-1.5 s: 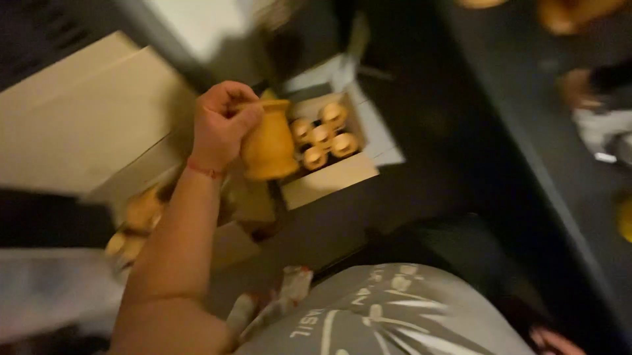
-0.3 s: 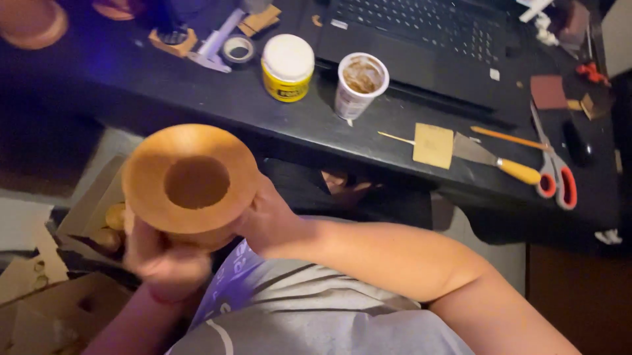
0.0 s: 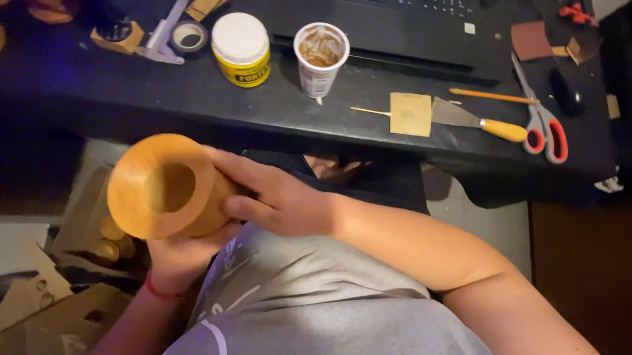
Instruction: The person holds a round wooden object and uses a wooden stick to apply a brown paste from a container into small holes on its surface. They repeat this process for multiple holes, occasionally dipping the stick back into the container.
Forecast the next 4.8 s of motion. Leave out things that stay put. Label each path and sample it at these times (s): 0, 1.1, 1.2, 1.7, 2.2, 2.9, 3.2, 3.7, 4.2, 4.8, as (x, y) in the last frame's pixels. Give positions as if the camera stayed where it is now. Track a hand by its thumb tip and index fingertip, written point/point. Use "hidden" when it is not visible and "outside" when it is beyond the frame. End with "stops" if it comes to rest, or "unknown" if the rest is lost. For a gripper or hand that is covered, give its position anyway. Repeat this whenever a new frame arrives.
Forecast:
round wooden cup: (176, 189) (392, 153) (398, 145) (379, 132) (375, 110) (376, 109) (376, 109) (379, 110) (380, 110) (379, 116)
left hand: (237, 221)/(210, 176) (375, 147)/(387, 118) (372, 158)/(391, 116) (397, 154)/(373, 78) (391, 143)/(367, 58) (382, 136)/(378, 73) (383, 133)/(377, 70) (382, 142)/(377, 74) (384, 136)/(378, 74) (373, 140)/(358, 84)
right hand: (229, 208)/(195, 152) (418, 224)/(445, 115) (427, 189)/(449, 99) (404, 135)/(413, 102) (382, 150)/(394, 95) (377, 150)/(370, 117) (368, 156)/(366, 109) (406, 153)/(393, 139) (426, 135)/(389, 120) (395, 150)/(404, 122)

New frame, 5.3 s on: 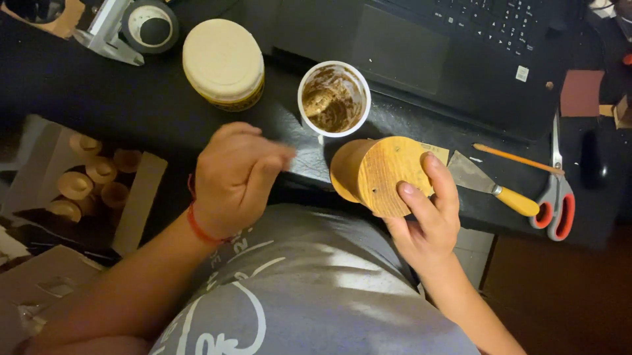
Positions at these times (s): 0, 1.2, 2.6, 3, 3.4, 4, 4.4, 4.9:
white plastic cup of brown paste: (334, 99) (321, 77) (342, 125) (369, 144) (377, 153) (342, 147) (354, 166) (355, 177)
orange pencil: (517, 159) (517, 159) (517, 161) (563, 189) (504, 204) (442, 179) (375, 164) (376, 164)
left hand: (282, 160)/(296, 158) (340, 126)/(319, 70) (361, 132)/(346, 64) (377, 151)/(370, 90) (376, 144)/(375, 93) (362, 148)/(345, 84) (362, 150)/(348, 108) (361, 137)/(363, 102)
right hand: (382, 204)/(405, 185) (407, 152)/(404, 146) (512, 158)/(509, 152) (585, 207)/(571, 166) (581, 245)/(560, 210) (493, 206)/(482, 177) (383, 227)/(461, 211) (466, 215)/(442, 189)

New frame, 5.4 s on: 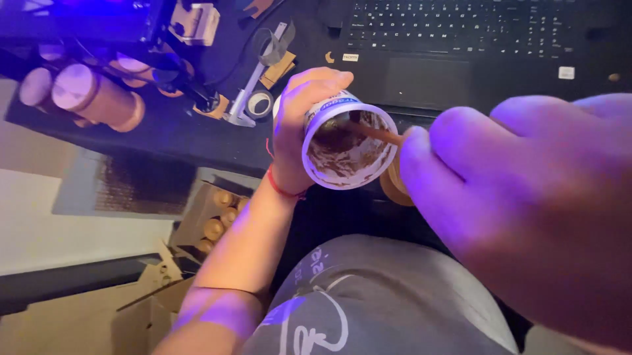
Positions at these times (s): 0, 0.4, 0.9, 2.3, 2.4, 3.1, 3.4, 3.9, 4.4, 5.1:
round wooden cup: (397, 181) (397, 181) (397, 181) (397, 181) (397, 181) (397, 181) (397, 181) (413, 165) stops
white plastic cup of brown paste: (349, 142) (353, 135) (367, 133) (346, 107) (320, 90) (356, 112) (346, 112) stops
orange pencil: (383, 135) (363, 134) hidden (445, 147) (446, 149) (475, 178) (470, 172) (476, 170) (496, 165) (497, 145)
left hand: (352, 116)/(342, 86) (346, 113)/(332, 86) (364, 110)/(349, 83) (368, 127)/(350, 78) (359, 122)/(353, 82) (364, 144)/(343, 102) (350, 149)/(323, 106) (409, 205)/(393, 137) (406, 200)/(393, 139) (413, 206)/(406, 131)
right hand: (438, 168)/(426, 164) (440, 173)/(437, 189) (470, 165)/(474, 186) (488, 137)/(470, 178) (496, 141)/(477, 179) (507, 184)/(512, 211) (504, 183)/(510, 197) (501, 176)/(508, 178) (529, 160)/(544, 167) (466, 173)/(468, 167)

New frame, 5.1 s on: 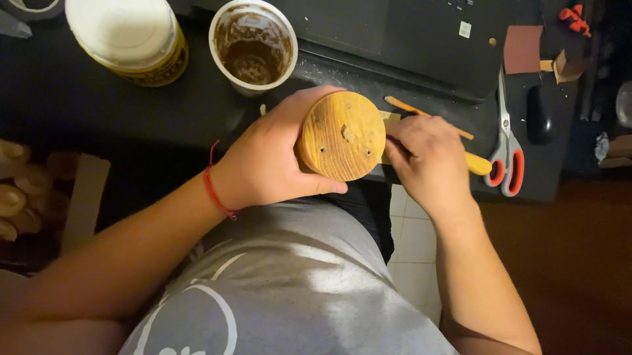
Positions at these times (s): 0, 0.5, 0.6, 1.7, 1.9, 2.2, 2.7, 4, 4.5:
thin wooden swab stick: hidden (403, 137) (401, 134) (399, 140) (397, 143) (397, 146) (395, 150) (380, 126) (381, 142)
right hand: (386, 142)/(389, 135) (423, 131)/(426, 140) (423, 123)/(426, 133) (417, 131)/(418, 140) (425, 135)/(422, 146) (424, 138)/(418, 147) (412, 146)/(410, 152) (399, 119)/(394, 124) (400, 136)/(398, 142)

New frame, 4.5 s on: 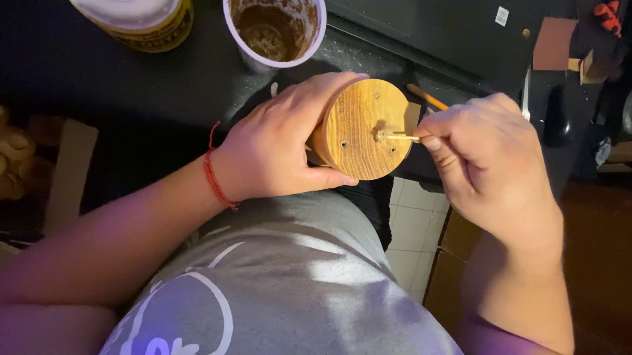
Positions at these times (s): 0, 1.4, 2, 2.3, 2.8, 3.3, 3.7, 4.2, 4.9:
thin wooden swab stick: (406, 137) (402, 128) (400, 117) (402, 118) (411, 109) (408, 94) (407, 100) (401, 93) (411, 93)
right hand: (427, 133)/(424, 139) (422, 128)/(424, 134) (418, 112)/(426, 113) (422, 106)/(428, 116) (433, 103)/(437, 111) (431, 90)/(433, 105) (430, 95)/(432, 108) (447, 66)/(423, 88) (397, 86)/(402, 93)

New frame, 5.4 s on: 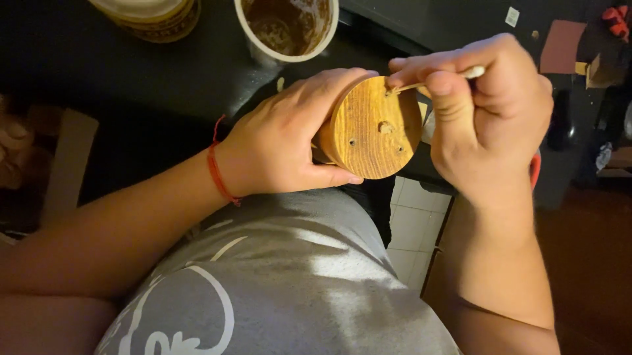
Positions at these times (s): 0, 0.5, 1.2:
thin wooden swab stick: (434, 81) (435, 70) (413, 71)
right hand: (442, 68)/(432, 75) (457, 51)/(440, 67) (430, 45)/(413, 65)

